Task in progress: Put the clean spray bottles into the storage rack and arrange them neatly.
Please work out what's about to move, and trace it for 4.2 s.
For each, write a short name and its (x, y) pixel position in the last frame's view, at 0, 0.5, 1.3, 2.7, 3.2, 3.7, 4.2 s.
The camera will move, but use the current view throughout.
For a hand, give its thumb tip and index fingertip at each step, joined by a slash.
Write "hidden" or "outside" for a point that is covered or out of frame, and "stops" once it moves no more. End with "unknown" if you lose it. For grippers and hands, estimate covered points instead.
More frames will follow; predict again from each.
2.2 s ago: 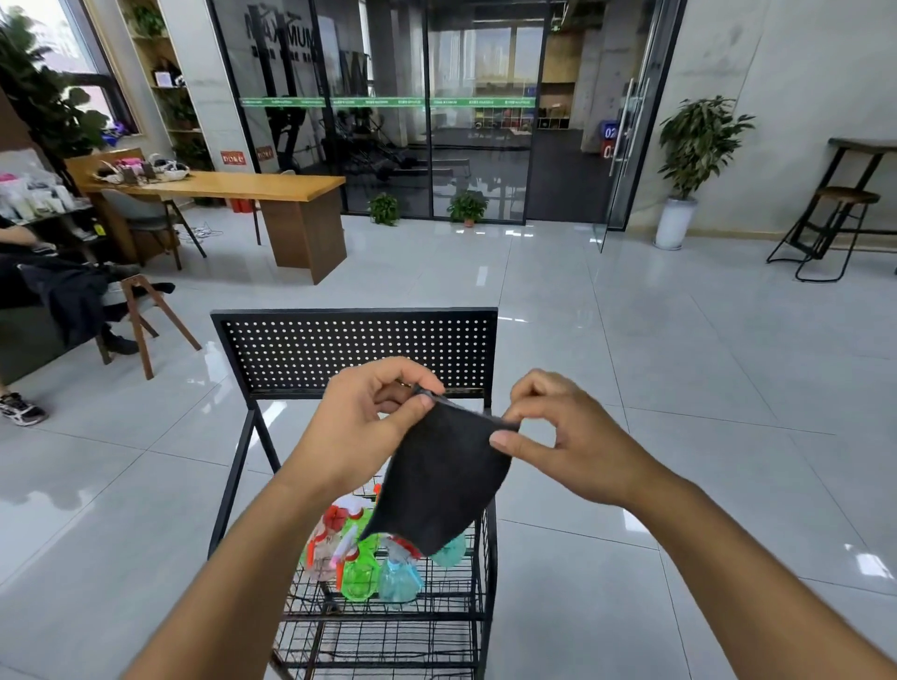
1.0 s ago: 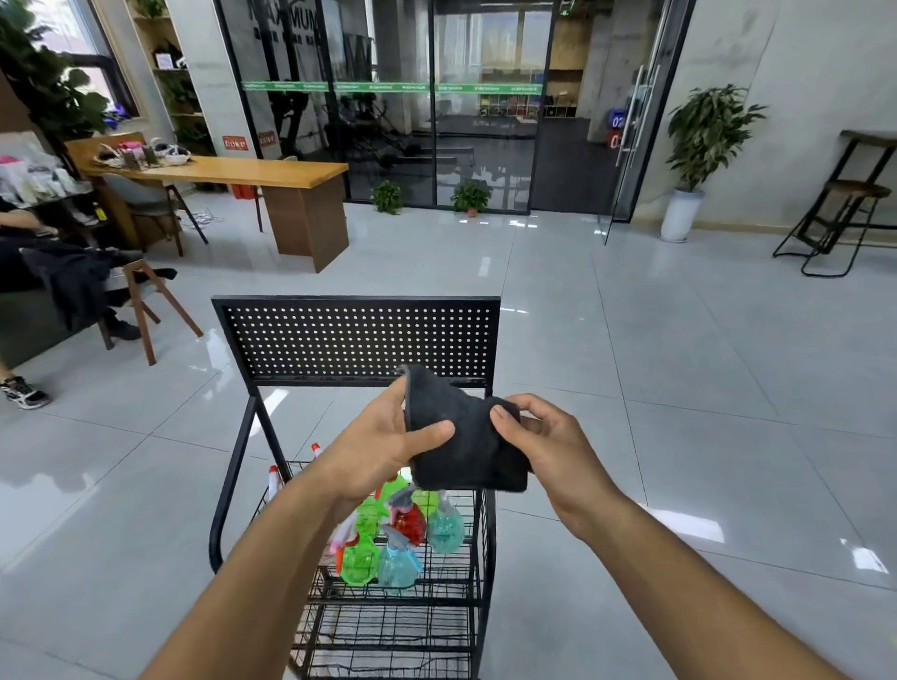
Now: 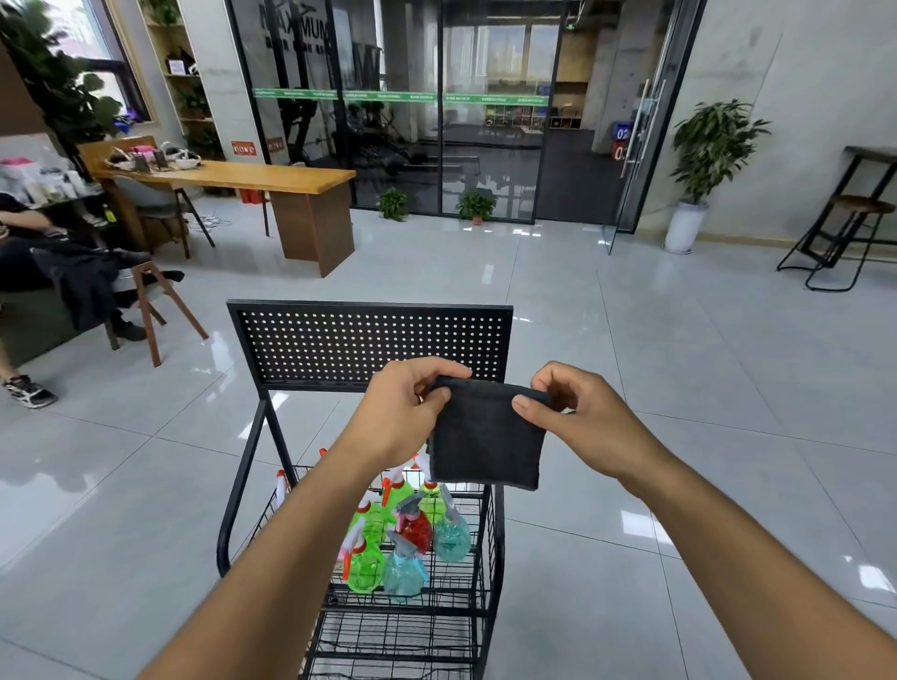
black cloth: (486, 435) (516, 439) (482, 445) (450, 472) (476, 662) (472, 600) (475, 590)
left hand: (438, 391)/(465, 377) (483, 419)/(485, 414) (438, 453)/(447, 405) (438, 424)/(450, 416) (432, 618)/(433, 598) (449, 602)/(456, 588) (462, 610)/(471, 588)
right hand: (516, 402)/(536, 411) (532, 384)/(547, 407) (537, 468)/(518, 462) (471, 478)/(461, 482) (482, 657)/(474, 651) (478, 614)/(476, 604) (480, 607)/(478, 587)

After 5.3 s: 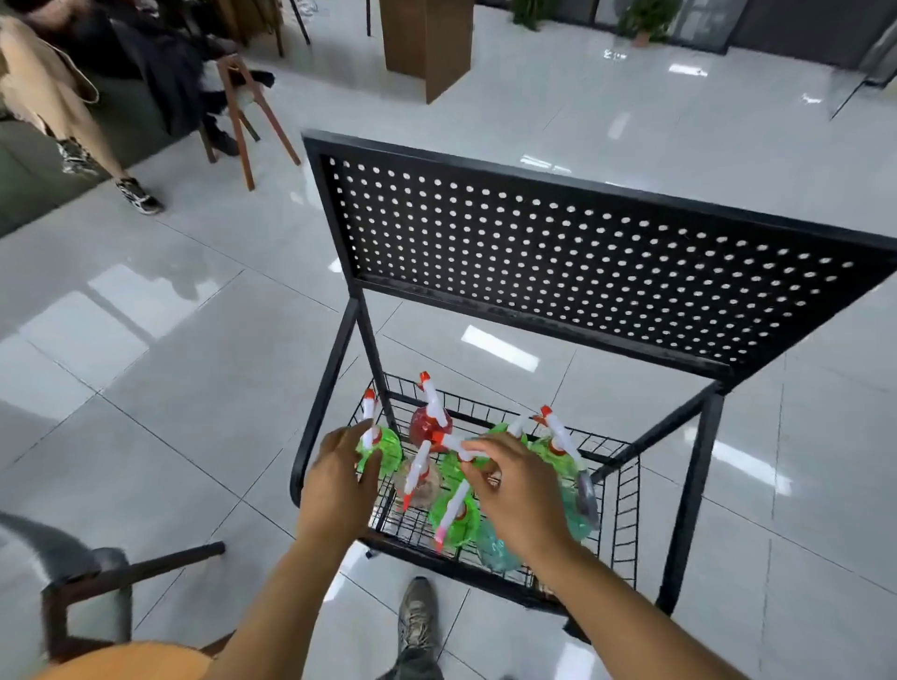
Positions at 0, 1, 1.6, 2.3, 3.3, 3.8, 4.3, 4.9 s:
green spray bottle with orange nozzle: (377, 446) (405, 407) (389, 407) stops
green spray bottle with orange nozzle: (507, 436) (507, 436) (507, 436) (488, 434) (476, 432) stops
light green spray bottle with orange nozzle: (556, 451) (556, 451) (542, 443) (559, 434) (545, 444) (520, 438) (517, 443) (520, 448)
green spray bottle with orange nozzle: (462, 463) hidden (444, 459) stops
left hand: (376, 453)/(371, 424) (384, 392)/(402, 366) (424, 399)/(429, 378) (452, 406)/(440, 366) (436, 391)/(423, 366) (430, 395)/(419, 367) (428, 402)/(434, 396) (503, 416)/(502, 391)
right hand: (462, 465)/(458, 446) (412, 406)/(417, 391) (547, 417)/(514, 389) (496, 405)/(501, 424) (556, 432)/(572, 425) (525, 417)/(537, 435) (522, 411)/(544, 425) (577, 495)/(589, 508)

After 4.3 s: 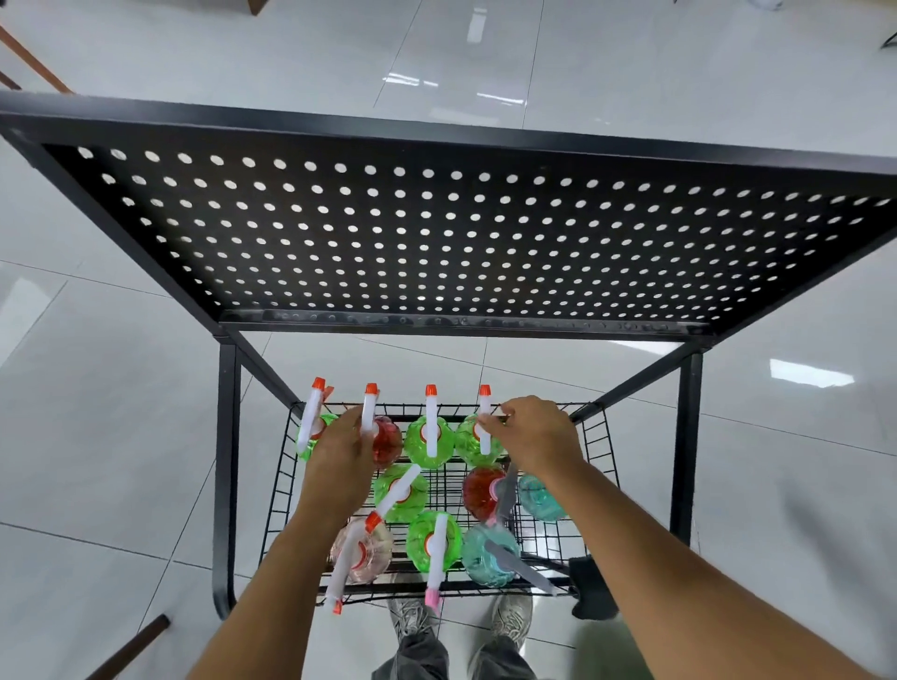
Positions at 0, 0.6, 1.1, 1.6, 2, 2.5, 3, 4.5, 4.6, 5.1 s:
teal spray bottle with gray trigger: (541, 496) (557, 493) (540, 443) stops
red spray bottle with gray trigger: (489, 492) (489, 492) (503, 490) (505, 488) (542, 511) (549, 504) stops
light blue spray bottle with gray trigger: (495, 557) (495, 557) (495, 557) (495, 557) (495, 557) (495, 557) (492, 551) (491, 498) stops
green spray bottle with pink nozzle: (435, 544) (435, 544) (435, 544) (435, 544) (435, 544) (459, 540) (443, 552) (436, 548) (432, 542) (385, 546)
left hand: (366, 430)/(372, 418) (465, 433)/(455, 401) (520, 496)/(510, 470) (513, 497)/(516, 483) (545, 510)/(555, 490) (479, 539)/(471, 520) (454, 555)/(443, 517) (371, 546)/(361, 499) (354, 557)/(332, 514) (343, 550)/(339, 529)
right hand: (479, 410)/(504, 413) (559, 486)/(571, 491) (552, 426)/(559, 441) (572, 429)/(578, 410) (555, 506)/(549, 480) (566, 495)/(575, 498) (497, 575)/(507, 533) (442, 547)/(446, 529) (440, 539)/(445, 533) (426, 525)/(445, 506)

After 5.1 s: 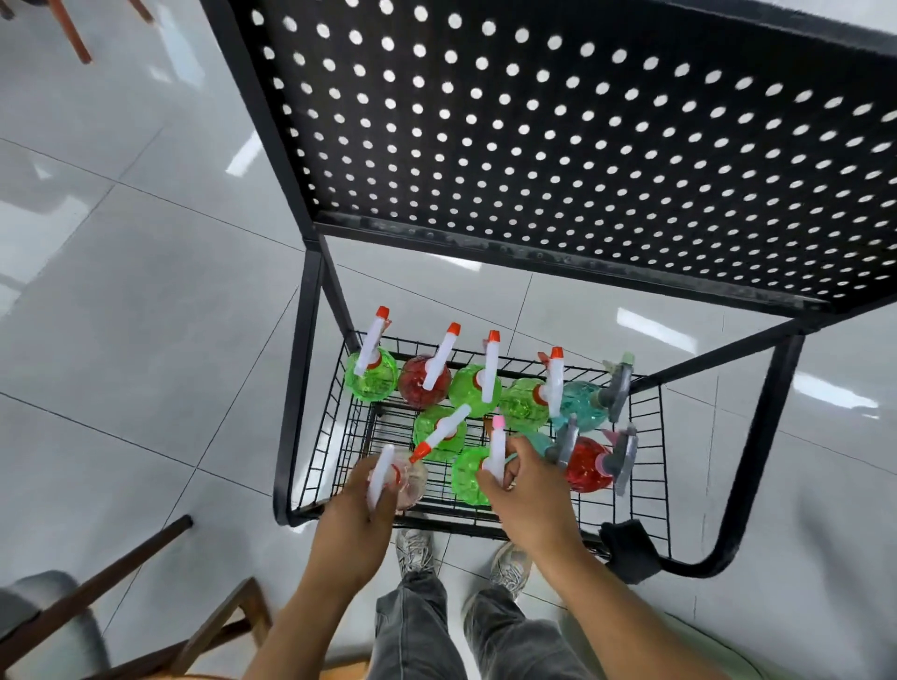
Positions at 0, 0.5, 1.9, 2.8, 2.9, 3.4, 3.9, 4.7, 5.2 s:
green spray bottle with pink nozzle: (479, 471) (390, 479) (390, 479) (390, 479) (390, 479) (462, 487) (489, 472) (500, 494) (522, 518)
green spray bottle with orange nozzle: (439, 433) (436, 424) (429, 455) (418, 455) (407, 457) (422, 448) (429, 440) (424, 429) (417, 426)
pale pink spray bottle: (397, 480) (379, 467) (369, 430) (365, 422) (357, 421) stops
left hand: (393, 478)/(389, 458) (337, 493)/(376, 457) (372, 419)/(367, 416) (380, 446)/(356, 403) (396, 456)/(387, 420) (431, 452)/(412, 419) (446, 447)/(432, 416) (435, 453)/(435, 411) (428, 434)/(416, 395)
right hand: (476, 468)/(495, 453) (389, 500)/(376, 445) (451, 540)/(409, 488) (432, 449)/(412, 441) (448, 455)/(413, 446) (505, 449)/(505, 433) (477, 470)/(488, 457) (480, 469)/(479, 456) (485, 467)/(484, 456)

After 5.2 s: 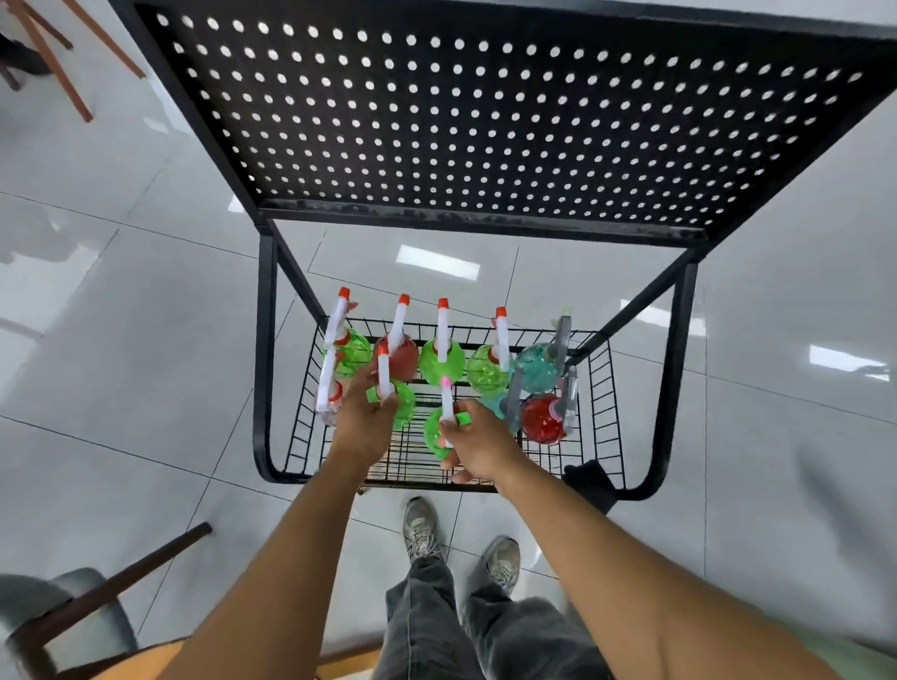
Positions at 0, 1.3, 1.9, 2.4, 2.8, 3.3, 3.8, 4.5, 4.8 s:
green spray bottle with pink nozzle: (444, 428) (430, 397) (441, 424) (432, 402) (437, 401) (434, 398) (452, 406) stops
left hand: (392, 396)/(380, 364) (383, 392)/(368, 364) (399, 395)/(384, 378) (400, 396)/(390, 350) (397, 382)/(380, 354) (397, 386)/(381, 354) (413, 364)/(393, 333) (516, 336)/(494, 294) (511, 337)/(492, 299)
right hand: (443, 418)/(445, 412) (416, 395)/(431, 377) (434, 408)/(438, 414) (432, 389)/(430, 398) (438, 389)/(448, 386) (436, 397)/(441, 391) (506, 384)/(523, 370) (555, 388)/(563, 386) (555, 405)/(568, 405)

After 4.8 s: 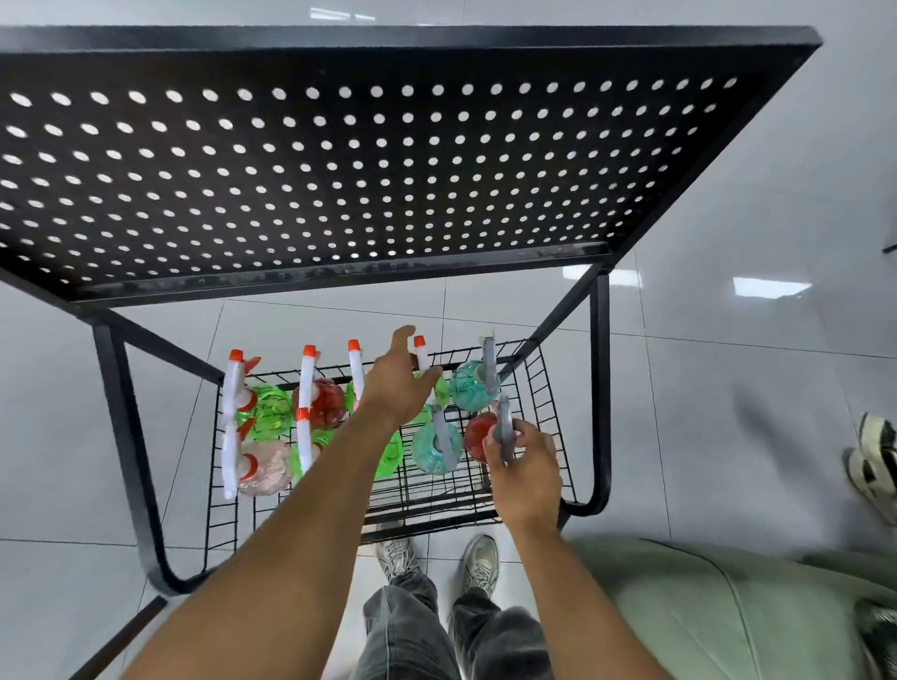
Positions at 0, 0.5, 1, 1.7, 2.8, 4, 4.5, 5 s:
green spray bottle with orange nozzle: (262, 409) (262, 409) (262, 409) (262, 409) (257, 393) (245, 401) stops
green spray bottle with pink nozzle: (388, 453) (388, 453) (388, 453) (357, 458) (321, 443) stops
green spray bottle with orange nozzle: (310, 450) (310, 450) (310, 450) (310, 450) (296, 454) (300, 474) (300, 474) hidden
pale pink spray bottle: (258, 465) (258, 465) (258, 465) (252, 462) hidden (239, 465) stops
left hand: (436, 366)/(410, 326) (435, 366)/(417, 333) (413, 362)/(391, 323) (247, 461)/(234, 438) (264, 385)/(241, 366) (298, 373)/(308, 355) (309, 373)/(315, 362) (314, 372)/(321, 360)
right hand: (492, 432)/(507, 428) (485, 432)/(493, 422) (488, 432)/(503, 430) (358, 441)/(361, 431) (298, 422)/(305, 415) (293, 423)/(295, 370) (329, 402)/(350, 371) (453, 358)/(451, 341)

